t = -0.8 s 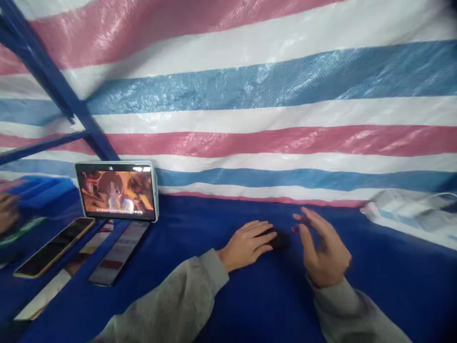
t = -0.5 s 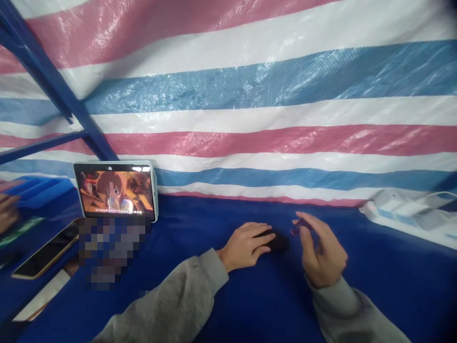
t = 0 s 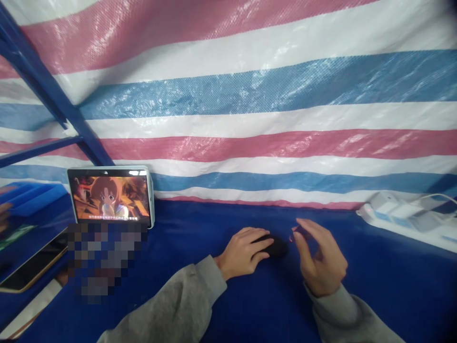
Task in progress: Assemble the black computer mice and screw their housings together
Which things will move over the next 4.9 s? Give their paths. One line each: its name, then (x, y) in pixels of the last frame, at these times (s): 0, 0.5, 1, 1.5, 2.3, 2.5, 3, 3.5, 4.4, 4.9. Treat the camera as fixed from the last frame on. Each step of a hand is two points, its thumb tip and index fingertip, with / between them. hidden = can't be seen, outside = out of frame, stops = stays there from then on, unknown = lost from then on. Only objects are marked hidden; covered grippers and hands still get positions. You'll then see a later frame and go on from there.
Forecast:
small purple-handled screwdriver: (296, 233) (295, 233) (304, 238) stops
left hand: (270, 255)/(274, 242) (273, 257)/(275, 243) (273, 261)/(283, 246) stops
right hand: (298, 235)/(300, 223) (298, 236)/(299, 223) (305, 235)/(311, 223) (309, 236)/(310, 222) (306, 234)/(309, 222) (310, 234)/(309, 221) (308, 233)/(308, 220) (307, 233)/(316, 220) (306, 236)/(313, 225) (310, 235)/(314, 222)

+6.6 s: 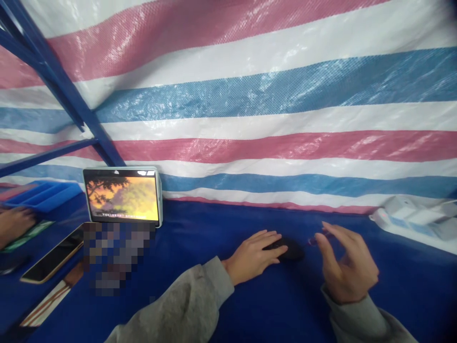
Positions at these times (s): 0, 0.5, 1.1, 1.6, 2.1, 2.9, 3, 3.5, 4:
black computer mouse: (285, 248) (285, 247) (271, 239) stops
small purple-handled screwdriver: (316, 238) (320, 234) (295, 250) (285, 250) (284, 258) stops
left hand: (282, 264)/(287, 249) (281, 265)/(287, 248) (262, 232)/(268, 230) (259, 236)/(264, 229) (257, 236)/(266, 233) (258, 236)/(265, 235) (257, 234)/(264, 234) stops
right hand: (318, 235)/(322, 223) (318, 229)/(340, 213) (288, 244)/(290, 236) (282, 245)/(279, 231) (280, 248)/(277, 232) stops

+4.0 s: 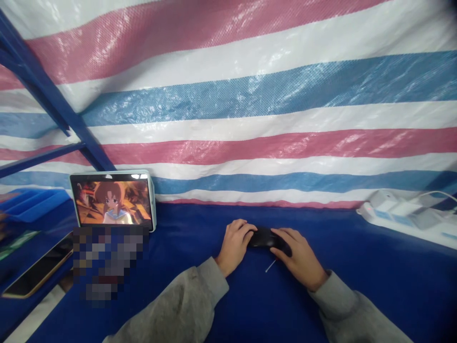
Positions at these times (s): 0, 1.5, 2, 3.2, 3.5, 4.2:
small purple-handled screwdriver: (277, 257) (281, 254) (285, 250) (291, 229) (292, 228) (295, 226)
left hand: (251, 232)/(257, 231) (264, 243)/(264, 225) (264, 245)/(267, 230) (268, 252)/(272, 237) stops
right hand: (273, 246)/(271, 231) (277, 240)/(274, 228) (281, 246)/(282, 241) (289, 231)/(293, 213) (290, 231)/(295, 214) (293, 229)/(301, 212)

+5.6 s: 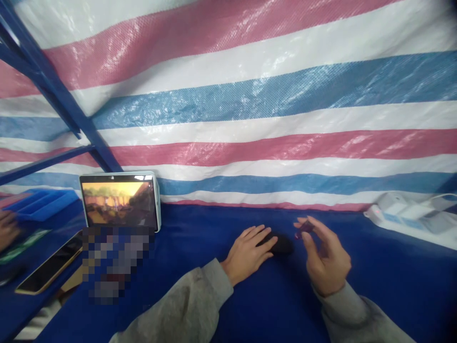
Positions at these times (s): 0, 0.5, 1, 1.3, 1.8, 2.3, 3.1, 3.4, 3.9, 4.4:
black computer mouse: (276, 244) (280, 246) (280, 247) (279, 245) (281, 250) (283, 254) (282, 254) (282, 252) stops
small purple-handled screwdriver: (303, 229) (307, 229) (308, 232) (308, 231) (308, 234) (311, 238) (309, 234) stops
left hand: (274, 255)/(278, 240) (275, 257)/(281, 241) (274, 257)/(281, 242) (275, 256)/(281, 241) (278, 262)/(281, 247) (279, 269)/(284, 252) (278, 268)/(284, 251) (277, 266)/(283, 249) stops
right hand: (303, 234)/(307, 218) (303, 231)/(311, 216) (308, 234)/(313, 218) (307, 233)/(316, 219) (306, 237)/(312, 221) (307, 240)/(315, 226) (313, 240)/(316, 220) (307, 238)/(315, 220) stops

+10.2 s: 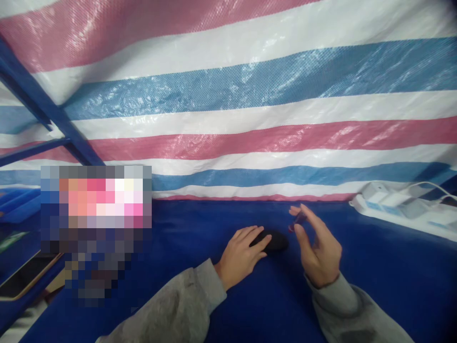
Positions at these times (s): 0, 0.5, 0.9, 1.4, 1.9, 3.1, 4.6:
right hand: (296, 227)/(301, 206) (292, 224)/(304, 204) (296, 225)/(315, 204) (298, 227)/(303, 208) (296, 226)/(307, 207) (294, 225)/(309, 205) (300, 225)/(303, 204)

